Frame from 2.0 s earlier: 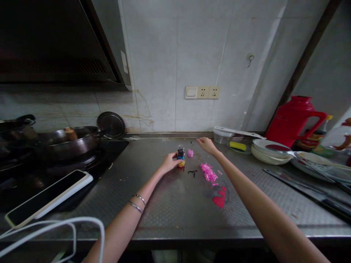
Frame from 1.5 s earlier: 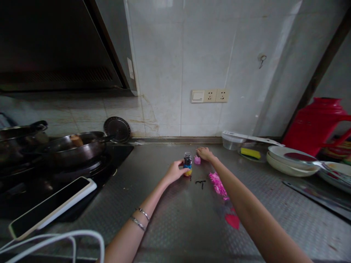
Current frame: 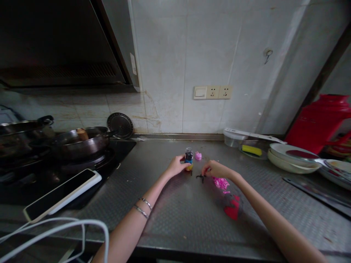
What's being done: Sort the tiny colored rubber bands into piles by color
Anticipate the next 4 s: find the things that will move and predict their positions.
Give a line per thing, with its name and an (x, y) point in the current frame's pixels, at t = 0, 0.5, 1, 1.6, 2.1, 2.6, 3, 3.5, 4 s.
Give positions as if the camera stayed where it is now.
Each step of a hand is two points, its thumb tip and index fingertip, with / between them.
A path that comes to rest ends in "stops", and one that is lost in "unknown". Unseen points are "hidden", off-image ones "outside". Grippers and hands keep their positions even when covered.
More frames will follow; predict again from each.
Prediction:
bunch of black rubber bands: (201, 178) (201, 178) (200, 178) (197, 163) (192, 147) hidden hidden hidden hidden
right hand: (209, 174)/(202, 177) (208, 181)/(200, 175) (207, 179)/(199, 177) (203, 165)/(198, 163) (197, 145)/(191, 145) (193, 145)/(188, 145) (199, 167)/(198, 168) (193, 174)/(196, 174) (198, 174)/(197, 176)

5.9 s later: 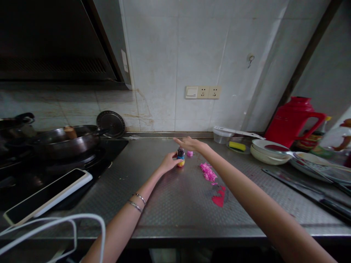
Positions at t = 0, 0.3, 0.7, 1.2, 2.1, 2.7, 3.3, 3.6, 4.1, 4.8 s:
small clear jar of rubber bands: (180, 157) (181, 158) (180, 157) (187, 157) (190, 160) stops
pinch of pink rubber bands: hidden hidden hidden hidden hidden hidden hidden hidden (210, 168) (193, 145)
left hand: (182, 161)/(183, 155) (182, 161)/(183, 155) (182, 161)/(184, 155) (190, 163)/(190, 156) (193, 165)/(192, 159) stops

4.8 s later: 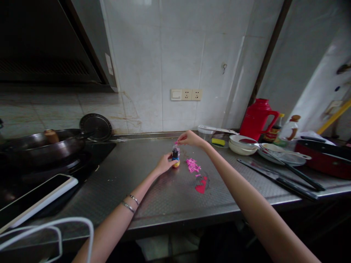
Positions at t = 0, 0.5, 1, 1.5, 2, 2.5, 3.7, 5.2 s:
pinch of pink rubber bands: hidden hidden hidden hidden hidden (191, 162) (187, 147) hidden
right hand: (177, 143)/(178, 144) (177, 147)/(177, 147) (173, 141)/(177, 148) (192, 164)/(192, 163) (191, 166)/(193, 166) (192, 164)/(191, 162) (189, 148)/(188, 149) unknown

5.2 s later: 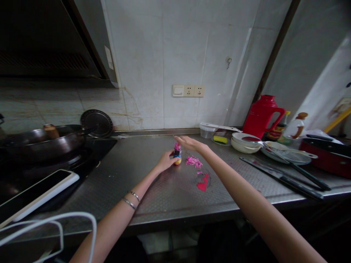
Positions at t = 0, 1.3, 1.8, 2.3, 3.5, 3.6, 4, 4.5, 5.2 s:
pinch of pink rubber bands: hidden hidden hidden hidden (189, 160) (190, 159) (190, 152) (189, 147) (178, 144)

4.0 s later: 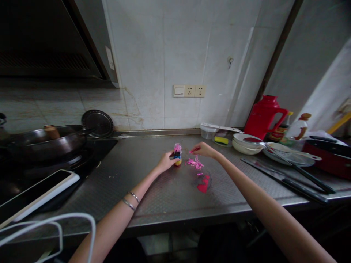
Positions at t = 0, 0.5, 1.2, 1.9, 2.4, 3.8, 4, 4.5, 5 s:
pinch of pink rubber bands: (190, 153) (189, 148) (178, 145) (177, 145) hidden hidden hidden hidden hidden
right hand: (192, 153)/(191, 153) (190, 149)/(189, 149) (181, 144)/(178, 145) (180, 139)/(177, 139) (186, 166)/(182, 165) (184, 145)/(184, 146) (182, 143)/(181, 144) (187, 162)/(185, 163) (183, 169)/(183, 170)

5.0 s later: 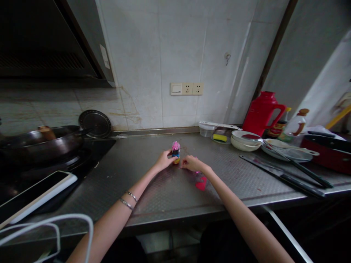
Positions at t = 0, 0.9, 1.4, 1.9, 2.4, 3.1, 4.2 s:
right hand: (182, 167)/(182, 168) (176, 140)/(177, 144) (170, 140)/(176, 147) (180, 136)/(179, 139) (193, 157)/(193, 153) (190, 161)/(192, 161) (192, 157)/(193, 160)

